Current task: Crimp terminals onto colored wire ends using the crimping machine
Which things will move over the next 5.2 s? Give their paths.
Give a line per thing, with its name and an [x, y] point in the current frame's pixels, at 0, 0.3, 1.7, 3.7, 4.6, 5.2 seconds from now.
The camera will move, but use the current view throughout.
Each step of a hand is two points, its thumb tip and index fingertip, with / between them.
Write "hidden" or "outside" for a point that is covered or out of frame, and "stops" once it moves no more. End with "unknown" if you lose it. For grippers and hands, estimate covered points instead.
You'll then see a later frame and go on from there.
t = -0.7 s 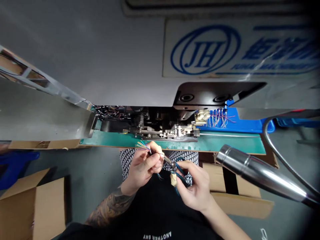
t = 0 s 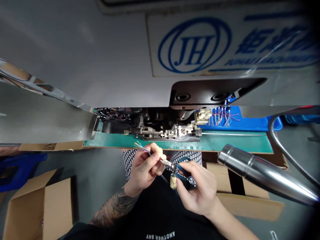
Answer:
dark-handled scissors: [175, 169] [173, 167] [176, 168] [226, 139] stops
short cable with multicolored wires: [151, 155] [151, 156] [152, 156] [168, 157] [173, 146] [172, 145]
left hand: [160, 153]/[157, 161] [160, 153]/[156, 162] [160, 153]/[156, 161] [167, 158]/[173, 155] [169, 145]/[176, 143] [168, 144]/[173, 144]

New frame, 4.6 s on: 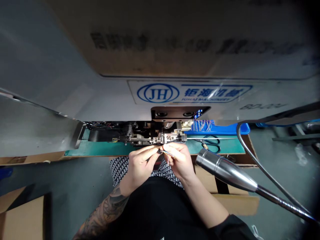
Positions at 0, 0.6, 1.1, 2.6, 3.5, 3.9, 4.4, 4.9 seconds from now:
short cable with multicolored wires: [162, 152] [160, 150] [160, 150] [160, 158] [155, 165] [132, 164] [146, 188] [157, 167]
left hand: [158, 150]/[164, 149] [157, 149]/[162, 149] [157, 150]/[161, 149] [163, 164]/[157, 169] [157, 168]/[154, 172] [135, 167]/[135, 165] [151, 185]/[151, 186] [160, 171]/[156, 168]
right hand: [162, 144]/[164, 156] [161, 141]/[167, 156] [161, 142]/[165, 156] [162, 150]/[163, 155] [165, 154]/[165, 154] [152, 174]/[152, 169] [154, 164]/[152, 170] [158, 160]/[160, 164]

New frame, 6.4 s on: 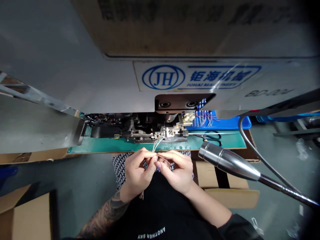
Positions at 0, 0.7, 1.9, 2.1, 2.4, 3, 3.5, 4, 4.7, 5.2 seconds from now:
short cable with multicolored wires: [152, 160] [151, 162] [153, 169] [152, 169] [152, 172] [152, 174] [152, 174] [152, 175] [158, 180] [159, 174]
left hand: [155, 156]/[156, 160] [153, 157]/[158, 156] [152, 158]/[150, 162] [152, 159]/[148, 161] [150, 157]/[147, 158] [149, 151]/[147, 158] [147, 150]/[143, 159] [148, 153]/[143, 159] [158, 169]/[160, 166] [163, 168]/[161, 168]
right hand: [156, 162]/[156, 156] [155, 163]/[154, 158] [148, 171]/[155, 178] [148, 172]/[155, 179] [147, 174]/[156, 179] [148, 176]/[154, 182] [148, 179]/[155, 182] [149, 180]/[155, 183] [163, 176]/[153, 176] [161, 160]/[158, 160]

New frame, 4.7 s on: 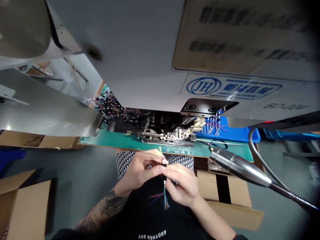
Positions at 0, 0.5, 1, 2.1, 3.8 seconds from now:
short cable with multicolored wires: [164, 179] [165, 173] [160, 167] [164, 175] hidden
left hand: [164, 169]/[166, 166] [169, 169]/[166, 168] [166, 162]/[165, 167] [168, 170]/[168, 172] [122, 150]/[120, 146]
right hand: [168, 176]/[160, 174] [168, 160]/[166, 160] [167, 155]/[166, 158] [169, 155]/[172, 159] unknown

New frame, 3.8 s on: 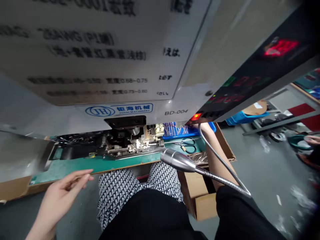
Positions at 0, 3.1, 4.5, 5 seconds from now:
short cable with multicolored wires: hidden [96, 174] [134, 166] [135, 163]
left hand: [91, 176]/[91, 172] [97, 167]/[94, 167] [132, 169]/[129, 175] [133, 164]/[134, 172]

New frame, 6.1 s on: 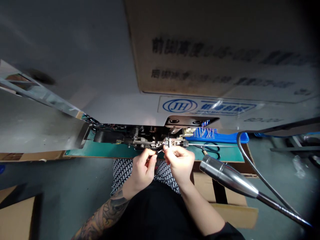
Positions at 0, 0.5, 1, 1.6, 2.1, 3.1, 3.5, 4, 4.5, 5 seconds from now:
right hand: [164, 144]/[165, 157] [161, 148]/[159, 155] [164, 152]/[161, 152] [164, 144]/[164, 156] [161, 147]/[159, 153] [164, 150]/[160, 155] [165, 146]/[163, 157] [163, 145]/[163, 157] [162, 150]/[159, 156] [165, 144]/[161, 151]

